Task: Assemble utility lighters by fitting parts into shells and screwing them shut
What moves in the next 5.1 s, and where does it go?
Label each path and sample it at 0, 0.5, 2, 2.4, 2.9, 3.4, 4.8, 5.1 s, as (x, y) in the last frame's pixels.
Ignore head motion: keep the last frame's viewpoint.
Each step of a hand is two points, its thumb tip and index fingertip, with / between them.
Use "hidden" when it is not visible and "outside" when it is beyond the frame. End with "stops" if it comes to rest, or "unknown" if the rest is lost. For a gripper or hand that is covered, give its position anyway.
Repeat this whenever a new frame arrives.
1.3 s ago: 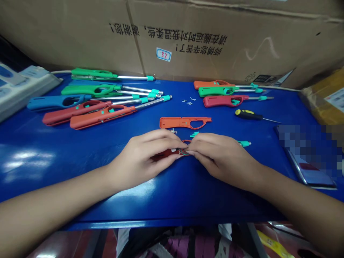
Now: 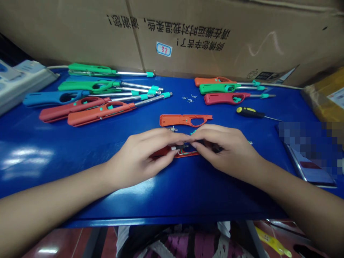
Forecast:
left hand: (175, 150)/(191, 143) (176, 150)/(190, 143) (177, 150)/(186, 141) (176, 148)/(184, 140) (175, 146)/(182, 140) (175, 148)/(182, 142) (172, 148)/(178, 145) (172, 148)/(179, 144)
right hand: (196, 143)/(189, 146) (193, 148)/(187, 150) (188, 158)/(180, 155) (189, 156)/(185, 157) (196, 155)/(196, 159) (198, 158)/(198, 159) (205, 135)/(199, 129) (203, 140)/(204, 134)

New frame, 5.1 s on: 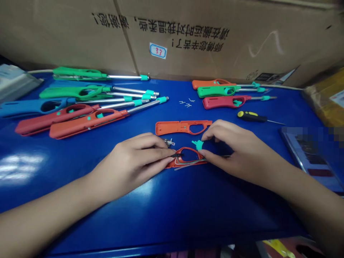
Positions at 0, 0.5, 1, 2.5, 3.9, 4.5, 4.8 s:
left hand: (169, 162)/(177, 156) (171, 162)/(181, 155) (170, 161)/(178, 158) (172, 162)/(175, 158) (175, 164)/(178, 159) (172, 163)/(180, 157) (174, 174)/(184, 162)
right hand: (204, 150)/(204, 144) (202, 150)/(203, 146) (195, 175)/(178, 158) (191, 178)/(175, 160) (187, 177)/(170, 162) (206, 145)/(202, 140) (208, 148)/(209, 149)

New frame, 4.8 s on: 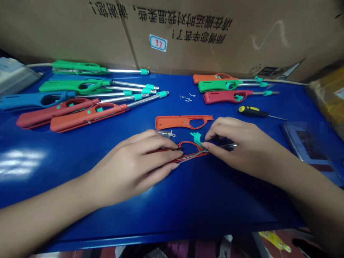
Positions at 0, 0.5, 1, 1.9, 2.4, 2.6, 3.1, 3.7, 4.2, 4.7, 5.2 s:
open orange lighter shell with metal barrel: (185, 154) (186, 156) (185, 158) (184, 160) (185, 160) (184, 160) (182, 160) stops
teal plastic trigger: (197, 138) (198, 135) (192, 151) (187, 153) (187, 154) (186, 154) stops
left hand: (173, 167)/(184, 155) (172, 170)/(184, 165) (174, 170)/(187, 158) (174, 172)/(183, 160) (175, 171)/(183, 161) (175, 171)/(184, 160) (177, 171)/(179, 163) (178, 171)/(181, 162) (178, 172)/(181, 154) (176, 171)/(178, 160) (175, 171)/(178, 161)
right hand: (208, 142)/(209, 144) (210, 141)/(209, 144) (209, 157)/(203, 156) (202, 158)/(196, 157) (204, 156)/(197, 156) (203, 156)/(197, 158) (200, 157)/(200, 161) (203, 159)/(197, 161) (200, 158)/(199, 161) (202, 156)/(201, 162) (201, 155)/(200, 161)

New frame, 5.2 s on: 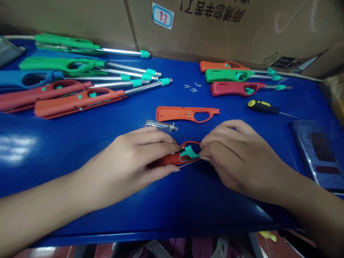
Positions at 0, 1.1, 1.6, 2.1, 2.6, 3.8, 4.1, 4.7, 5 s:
open orange lighter shell with metal barrel: (183, 158) (183, 158) (183, 158) (184, 158) (184, 158) (186, 155) (185, 153) (189, 158) (191, 157)
left hand: (177, 168)/(181, 157) (178, 165)/(182, 156) (178, 164)/(181, 157) (178, 167)/(189, 152) (179, 167)/(188, 158) (178, 164)/(189, 152) (180, 161)/(189, 147) (177, 168)/(186, 159) (178, 166)/(189, 161)
right hand: (206, 151)/(205, 158) (206, 154)/(204, 158) (207, 155)/(200, 159) (206, 155)/(198, 156) (205, 153)/(197, 155) (202, 155)/(192, 139) (199, 152)/(191, 140) (216, 143)/(212, 145) (213, 155)/(209, 156)

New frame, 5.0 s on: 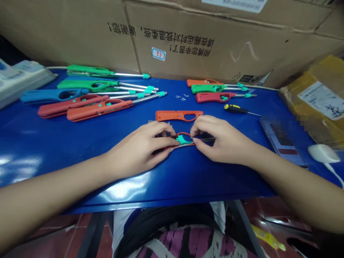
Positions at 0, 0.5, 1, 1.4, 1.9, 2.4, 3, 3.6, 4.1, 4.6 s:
open orange lighter shell with metal barrel: (182, 142) (182, 140) (182, 138) (181, 140) (182, 139) (175, 140) (175, 140) (174, 139) (177, 140) (177, 140)
clear gas tank with valve: (160, 122) (160, 122) (160, 122) (160, 122) (160, 122) (161, 124) (159, 125) (161, 124) (167, 131) (166, 132)
left hand: (172, 147)/(181, 145) (171, 148)/(180, 145) (171, 149)/(180, 145) (172, 148)/(179, 147) (171, 148)/(180, 145) (161, 128)/(166, 125) (160, 126)/(161, 123) (162, 126)/(164, 123) (166, 134)/(174, 134) (169, 133)/(175, 134)
right hand: (197, 140)/(194, 140) (196, 145)/(195, 146) (196, 142)/(194, 143) (197, 143)/(196, 145) (196, 142)/(196, 143) (189, 145)/(186, 145) (189, 145)/(188, 145) (195, 139)/(193, 139) (186, 138)/(182, 135) (190, 133)/(180, 137)

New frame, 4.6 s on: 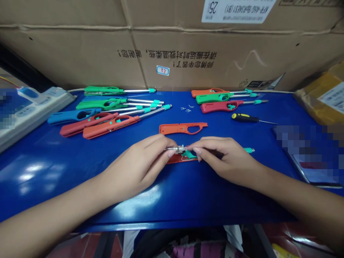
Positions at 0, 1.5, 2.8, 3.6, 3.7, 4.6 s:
clear gas tank with valve: (172, 149) (176, 154) stops
left hand: (174, 152)/(180, 152) (176, 158)/(182, 155) stops
right hand: (196, 150)/(186, 153) (194, 155)/(192, 160) stops

